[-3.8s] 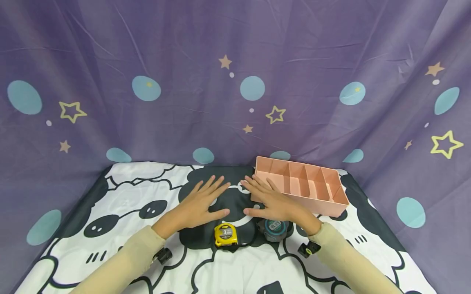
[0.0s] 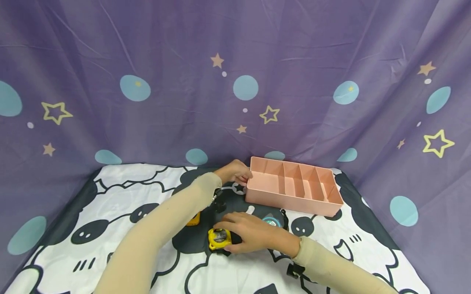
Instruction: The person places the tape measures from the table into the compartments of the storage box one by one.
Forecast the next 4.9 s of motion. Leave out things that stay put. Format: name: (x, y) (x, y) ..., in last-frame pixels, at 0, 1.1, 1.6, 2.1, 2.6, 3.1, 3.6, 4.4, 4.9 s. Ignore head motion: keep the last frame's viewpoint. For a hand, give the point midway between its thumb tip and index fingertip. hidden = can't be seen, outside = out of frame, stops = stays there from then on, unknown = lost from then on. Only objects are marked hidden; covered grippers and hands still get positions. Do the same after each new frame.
pink storage box with compartments: (294, 186) (274, 181) (262, 177) (252, 180) (248, 180) stops
left hand: (246, 177) (226, 167) (212, 164) (203, 168) (199, 172) (198, 173) (199, 174) (200, 173) (200, 170)

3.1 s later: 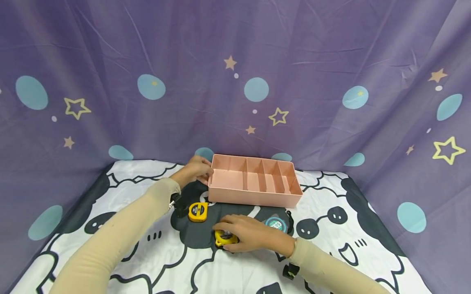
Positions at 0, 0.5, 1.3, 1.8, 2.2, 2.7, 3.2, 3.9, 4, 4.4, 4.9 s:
right hand: (213, 238) (212, 238) (213, 238) (215, 239) (214, 241) (217, 244) stops

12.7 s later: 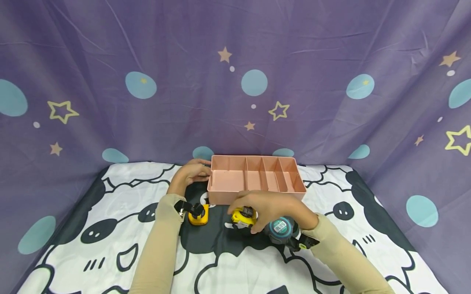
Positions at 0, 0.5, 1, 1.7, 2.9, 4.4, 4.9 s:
yellow tape measure with black strap: (244, 216) (247, 211) (251, 205) (260, 189) (281, 170) (315, 148) (315, 151)
right hand: (234, 223) (236, 220) (242, 213) (251, 193) (272, 173) (303, 151) (303, 154)

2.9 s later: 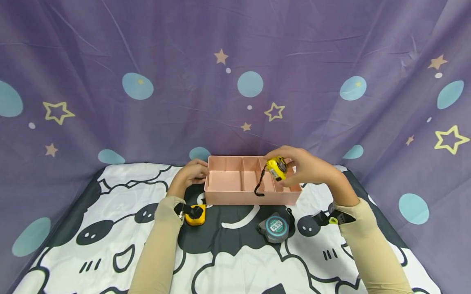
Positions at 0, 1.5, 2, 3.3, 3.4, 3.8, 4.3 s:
yellow tape measure with black strap: (277, 169) (310, 148) (310, 151) (303, 151) (303, 151) (304, 153) (300, 158)
right hand: (268, 173) (298, 151) (298, 154) (291, 155) (292, 155) (293, 156) (290, 162)

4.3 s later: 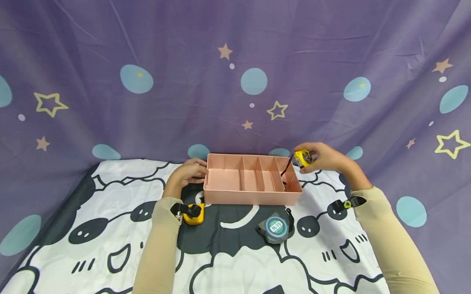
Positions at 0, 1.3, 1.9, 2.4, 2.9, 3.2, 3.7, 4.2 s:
yellow tape measure with black strap: (302, 158) (295, 166) (292, 170) (289, 172) stops
right hand: (292, 162) (285, 170) (281, 174) (277, 176) stops

